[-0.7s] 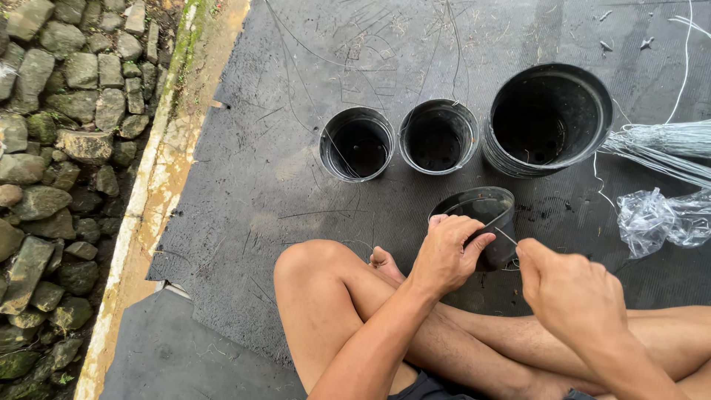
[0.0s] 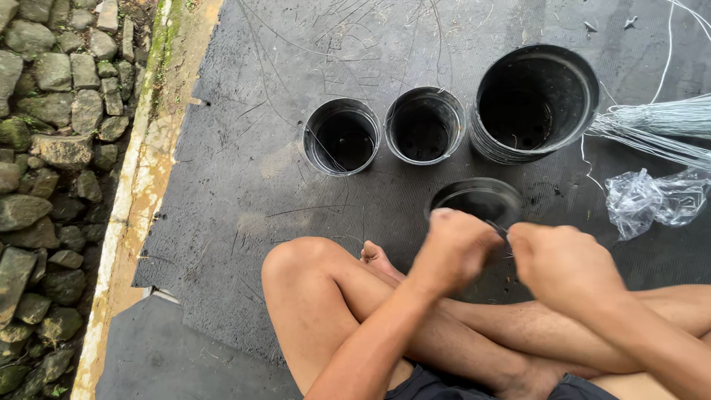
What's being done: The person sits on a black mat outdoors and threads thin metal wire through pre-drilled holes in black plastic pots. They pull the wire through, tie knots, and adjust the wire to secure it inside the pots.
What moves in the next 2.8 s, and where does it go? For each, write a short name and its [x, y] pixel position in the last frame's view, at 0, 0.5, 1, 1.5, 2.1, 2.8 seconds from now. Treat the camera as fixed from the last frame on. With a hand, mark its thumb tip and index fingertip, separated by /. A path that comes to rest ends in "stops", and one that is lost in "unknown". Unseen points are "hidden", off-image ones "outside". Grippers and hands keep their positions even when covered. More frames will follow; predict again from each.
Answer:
metal awl with wooden handle: [503, 231] [508, 232] [512, 220] [509, 232] [505, 246] [546, 239]
left hand: [492, 234]/[487, 231] [495, 228]/[488, 227] [510, 225]/[494, 225] [515, 231]/[520, 191] [513, 235]/[516, 193] [504, 217]/[480, 225]
right hand: [514, 240]/[519, 242] [513, 226]/[501, 247] [522, 235]/[533, 238] [509, 248]/[513, 237] [513, 266]/[522, 260] [564, 252]/[577, 276]

